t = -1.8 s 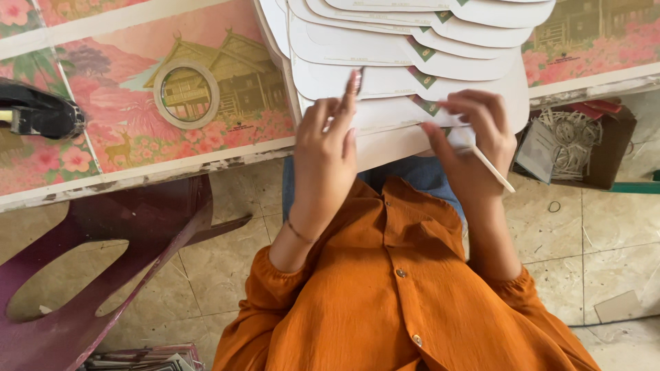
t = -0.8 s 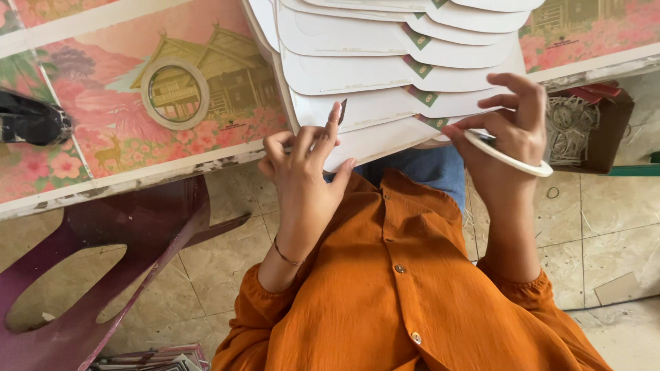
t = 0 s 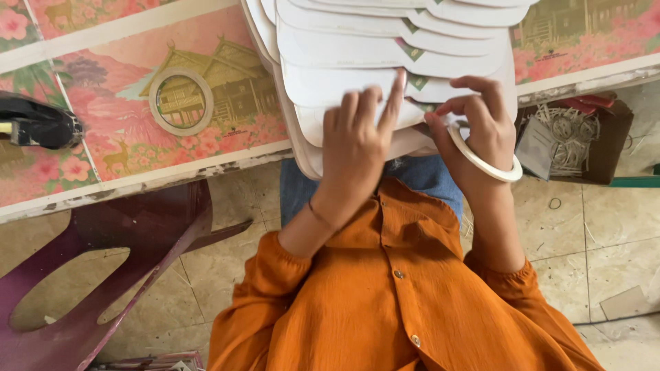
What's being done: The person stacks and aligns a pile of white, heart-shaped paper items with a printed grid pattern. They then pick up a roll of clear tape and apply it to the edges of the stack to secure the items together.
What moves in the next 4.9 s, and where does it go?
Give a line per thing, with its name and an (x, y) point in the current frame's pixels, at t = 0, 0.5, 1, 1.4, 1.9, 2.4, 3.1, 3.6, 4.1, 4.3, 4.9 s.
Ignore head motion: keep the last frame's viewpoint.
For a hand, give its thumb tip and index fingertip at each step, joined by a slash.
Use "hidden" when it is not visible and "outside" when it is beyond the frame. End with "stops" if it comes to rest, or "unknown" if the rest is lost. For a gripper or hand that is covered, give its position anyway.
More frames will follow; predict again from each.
thin white tape roll: (486, 151) (466, 192) (415, 190) (492, 170) (502, 176) (485, 146) (429, 189) (467, 178) (488, 171) (495, 165) (465, 180)
small dark cutter blade: (404, 80) (368, 99) (333, 117) (341, 118) (430, 105) (404, 112) (341, 108) (338, 117) (434, 114) (411, 80) (367, 100)
fanned stack of white paper cutouts: (394, 62) (391, 77) (389, 78) (390, 78) (394, 74) (392, 70) (392, 76) (390, 76) (392, 76) (394, 68) (391, 75)
left hand: (369, 115)/(403, 85) (400, 140)/(419, 122) (340, 174)/(331, 123) (347, 174)/(340, 124) (416, 154)/(424, 103) (386, 146)/(402, 121) (337, 166)/(338, 110) (344, 177)/(337, 124) (409, 156)/(424, 117) (363, 116)/(404, 81) (403, 139)/(412, 125)
right hand: (433, 114)/(446, 116) (426, 153)/(430, 153) (360, 176)/(361, 171) (424, 144)/(437, 140) (431, 140)/(455, 139) (435, 118)/(438, 120) (373, 175)/(378, 171) (402, 156)/(411, 147) (431, 142)/(448, 142) (434, 122)/(458, 124) (422, 142)/(428, 143)

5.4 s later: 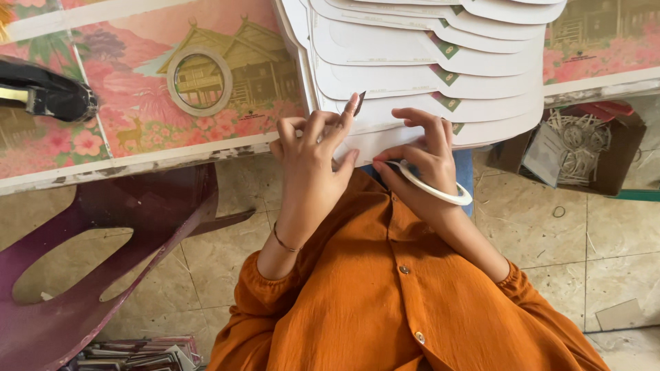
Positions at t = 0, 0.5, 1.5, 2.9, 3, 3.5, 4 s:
thin white tape roll: (433, 183) (510, 164) (500, 152) (510, 159) (510, 158) (524, 137) (491, 159)
small dark cutter blade: (359, 103) (368, 113) hidden (386, 100) (418, 92) (441, 39) hidden
fanned stack of white paper cutouts: (423, 68) (424, 69) (422, 65) (422, 64) (421, 64) (431, 43) (424, 61)
left hand: (355, 163)/(356, 112) (362, 169)/(367, 116) (426, 141)/(434, 128) (381, 155)/(383, 99) (403, 145)/(411, 91) (383, 89)/(433, 48) (430, 130)/(439, 116)
right hand: (377, 165)/(382, 163) (453, 137)/(468, 135) (455, 121)/(459, 123) (454, 137)/(465, 138) (454, 138)/(465, 140) (467, 99)/(481, 103) (449, 120)/(453, 124)

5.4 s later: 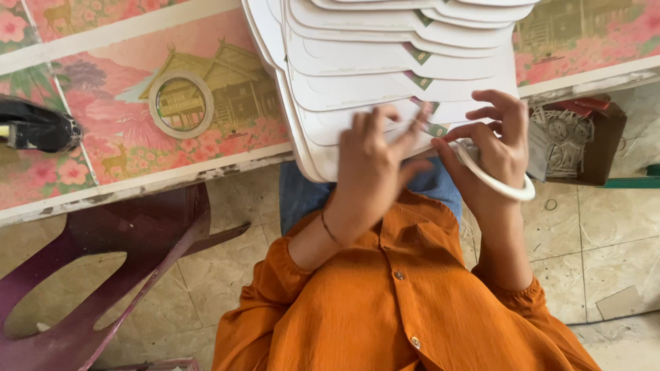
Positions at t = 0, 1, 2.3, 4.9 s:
thin white tape roll: (495, 172) (475, 193) (483, 168) hidden
small dark cutter blade: (429, 111) hidden (390, 108) (363, 109)
fanned stack of white paper cutouts: (397, 74) (395, 71) (398, 73) (407, 51)
left hand: (410, 152)/(419, 107) (409, 138)/(417, 118) (384, 166)/(387, 114) (341, 145)/(362, 111)
right hand: (436, 143)/(451, 146) (425, 153)/(430, 154) (434, 143)/(443, 141) unknown

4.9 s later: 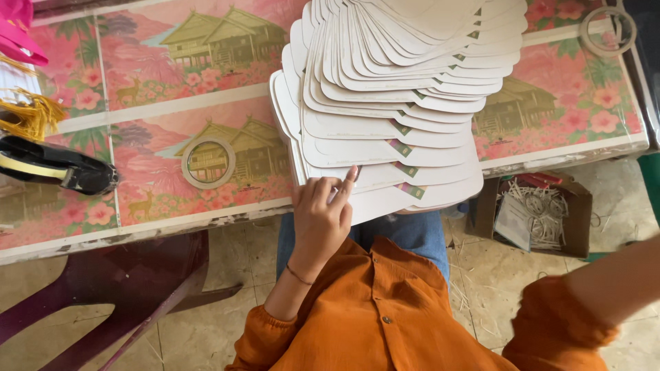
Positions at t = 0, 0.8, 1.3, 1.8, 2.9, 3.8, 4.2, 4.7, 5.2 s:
thin white tape roll: hidden (404, 238) (425, 234) (462, 219) (453, 239) (455, 227) (461, 221) (457, 211) (445, 221)
small dark cutter blade: (358, 173) (313, 172) (329, 174) (372, 166) hidden (335, 176) (369, 175) (385, 138) (369, 157)
fanned stack of white paper cutouts: (390, 134) (379, 154) (383, 157) (387, 155) (385, 148) (383, 151) (386, 145) (382, 136) (382, 147)
left hand: (340, 201)/(356, 174) (338, 228)/(309, 175) (351, 225)/(325, 178) (375, 216)/(367, 168) (388, 195)/(398, 182) (347, 229)/(333, 178) (367, 218)/(367, 177) (365, 169)/(384, 143) (393, 207)/(397, 195)

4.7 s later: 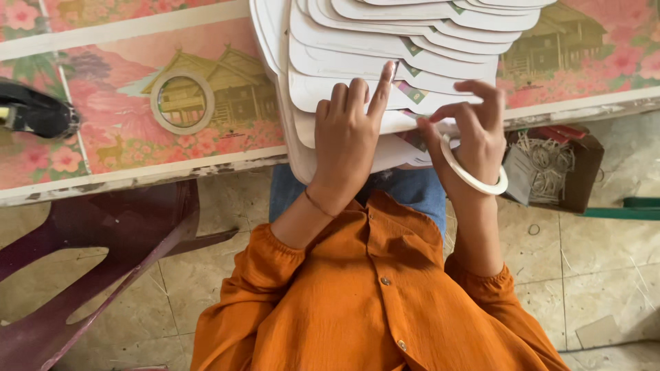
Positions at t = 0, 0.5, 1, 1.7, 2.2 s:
thin white tape roll: (473, 165) (456, 175) (464, 201) (448, 190) (451, 208)
small dark cutter blade: (395, 71) (373, 96) (354, 119) (325, 118) (326, 121)
fanned stack of white paper cutouts: (392, 68) (389, 84) (393, 84) (391, 87) (394, 89)
left hand: (368, 111)/(393, 77) (398, 157)/(404, 143) (339, 159)/(352, 126) (339, 180)/(323, 121) (333, 171)/(323, 123)
right hand: (426, 121)/(439, 123) (414, 142)/(419, 144) (418, 165)/(423, 158) (386, 167)/(393, 155) (384, 195)/(408, 199)

